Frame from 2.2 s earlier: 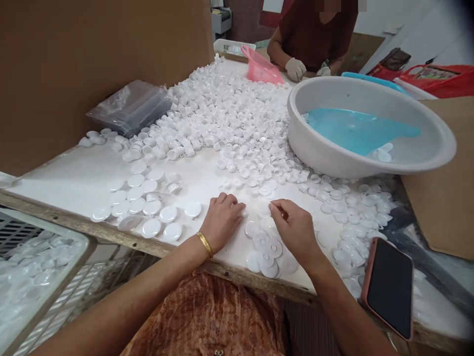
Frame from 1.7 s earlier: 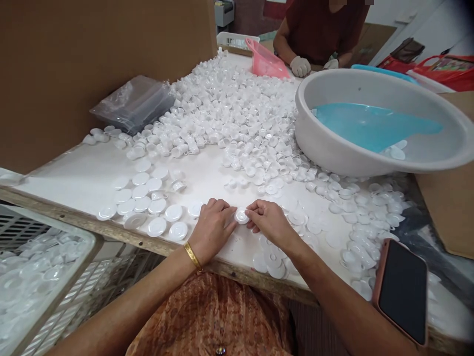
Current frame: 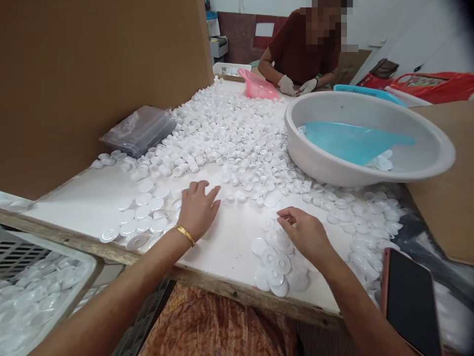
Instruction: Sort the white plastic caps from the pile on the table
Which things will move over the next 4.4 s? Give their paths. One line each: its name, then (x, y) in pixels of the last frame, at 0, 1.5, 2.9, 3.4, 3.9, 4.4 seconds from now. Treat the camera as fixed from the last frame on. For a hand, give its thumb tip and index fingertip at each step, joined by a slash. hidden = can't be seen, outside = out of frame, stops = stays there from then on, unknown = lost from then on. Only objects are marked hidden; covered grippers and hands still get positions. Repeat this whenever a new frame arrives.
white round plastic cap: (281, 217) (246, 214) (234, 224) (229, 224) hidden hidden
left hand: (219, 199)/(221, 186) (245, 191)/(246, 179) (242, 193)/(241, 180) (240, 194)/(241, 181) (243, 199)/(246, 184) (238, 196)/(238, 180)
right hand: (278, 219)/(275, 216) (242, 218)/(241, 214) (237, 229)/(231, 226) (237, 228)/(230, 221) (238, 227)/(235, 227) (237, 227)/(233, 229)

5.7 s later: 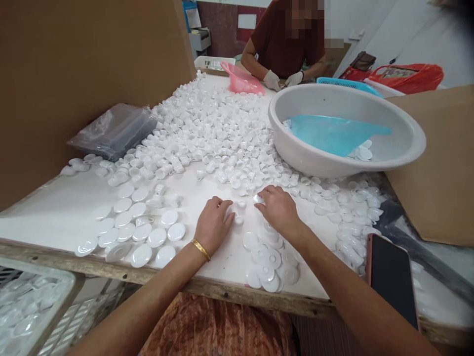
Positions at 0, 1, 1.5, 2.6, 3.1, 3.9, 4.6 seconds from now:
white round plastic cap: (259, 200) (233, 211) (228, 212) hidden hidden hidden hidden
left hand: (233, 213)/(233, 203) (230, 212)/(229, 213) (228, 212)/(227, 212) (246, 185)/(248, 169) (246, 185)/(245, 169) (233, 189)/(233, 178) (193, 181)/(191, 173)
right hand: (259, 203)/(259, 197) (235, 208)/(235, 208) (231, 210)/(231, 211) (239, 216)/(235, 215) (238, 217)/(234, 215) (241, 213)/(235, 205) (249, 242)/(248, 239)

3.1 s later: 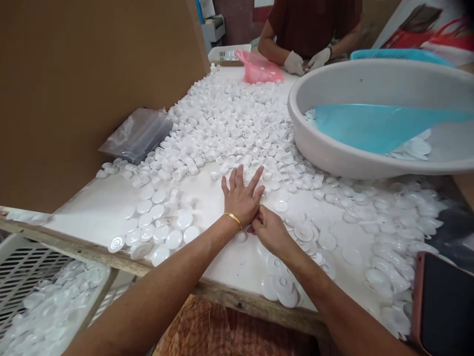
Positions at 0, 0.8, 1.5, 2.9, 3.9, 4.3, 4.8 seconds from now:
bunch of white caps: hidden hidden hidden (159, 238) (147, 245) (158, 244) (171, 249)
left hand: (261, 186)/(260, 168) (247, 191)/(247, 178) (206, 183)/(204, 173) (249, 211)/(249, 191) (186, 218)/(188, 203) (148, 212)/(154, 198) (138, 251)/(136, 215)
right hand: (253, 220)/(249, 218) (256, 216)/(250, 206) (265, 249)/(263, 245) (239, 238)/(239, 237) (205, 254)/(200, 226) (183, 255)/(182, 221) (213, 277)/(203, 229)

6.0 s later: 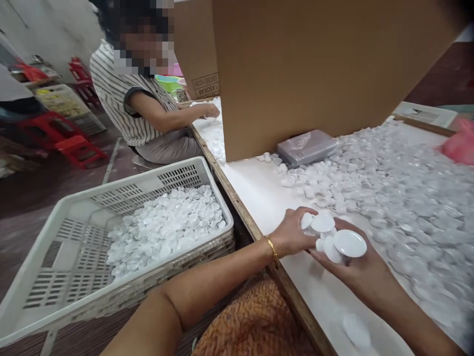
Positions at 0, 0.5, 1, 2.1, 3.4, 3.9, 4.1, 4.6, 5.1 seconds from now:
bunch of white caps: (331, 237) (191, 209) hidden hidden hidden hidden hidden hidden hidden
bunch of white caps: (326, 227) (326, 227) (312, 218) (324, 277) (210, 212) hidden hidden hidden hidden
left hand: (326, 245)/(318, 215) (191, 209)/(190, 206) (229, 204)/(225, 187) (337, 305)/(359, 255) (214, 229)/(216, 201) (188, 207)/(193, 198) (241, 205)/(245, 198) (381, 218)/(381, 196) (353, 208)/(354, 193)
right hand: (317, 252)/(335, 221) (181, 221)/(196, 195) (318, 210)/(316, 199) (357, 350)/(375, 275) (207, 225)/(211, 197) (267, 234)/(262, 224) (383, 263)/(367, 248) (460, 285)/(469, 263) (393, 254)/(397, 239)

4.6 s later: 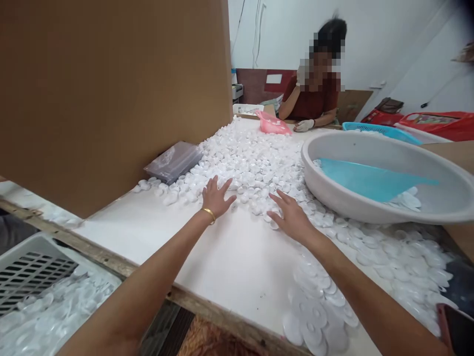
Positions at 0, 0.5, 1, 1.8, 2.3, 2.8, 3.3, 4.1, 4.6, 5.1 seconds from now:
small white plastic cap: hidden hidden hidden (285, 255) (263, 264) (240, 291) (243, 300) stops
small white plastic cap: hidden hidden hidden hidden hidden hidden (229, 278) (219, 278) stops
small white plastic cap: hidden hidden hidden hidden hidden hidden (239, 239) (242, 267) stops
left hand: (235, 195)/(231, 179) (215, 200)/(214, 187) (222, 216)/(222, 203) (255, 274)/(259, 270) (216, 255)/(217, 252) (230, 248)/(230, 248) (225, 270)/(223, 289) (226, 242)/(227, 228) (241, 251)/(235, 249) (234, 228)/(232, 220)
right hand: (271, 211)/(271, 196) (250, 213)/(250, 201) (245, 233)/(241, 217) (289, 245)/(282, 239) (262, 270)/(254, 260) (240, 300)/(236, 289) (247, 247)/(242, 251) (256, 261)/(253, 260) (263, 249)/(256, 238) (260, 248)/(254, 244)

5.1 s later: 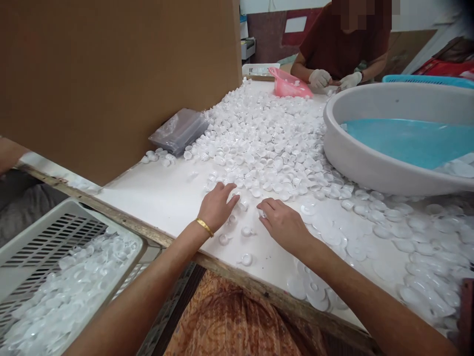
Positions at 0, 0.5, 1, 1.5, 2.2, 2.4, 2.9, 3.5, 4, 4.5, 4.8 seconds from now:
small white plastic cap: (262, 213) (276, 220) (271, 222) (267, 244) (259, 249) stops
left hand: (238, 197)/(236, 189) (227, 208)/(227, 207) (249, 208)/(244, 205) (244, 220)/(241, 213) (211, 195)/(217, 186) (210, 196)/(214, 189) (205, 203)/(201, 200) (218, 201)/(218, 209) (215, 202)/(210, 206) (212, 182)/(211, 177) (239, 210)/(240, 210)
right hand: (265, 216)/(258, 212) (278, 222)/(273, 214) (269, 227)/(263, 213) (261, 248)/(261, 238) (257, 214)/(252, 207) (252, 217)/(251, 209) (223, 205)/(220, 199) (233, 214)/(232, 214) (224, 227)/(221, 227) (246, 222)/(240, 218) (251, 217)/(245, 212)

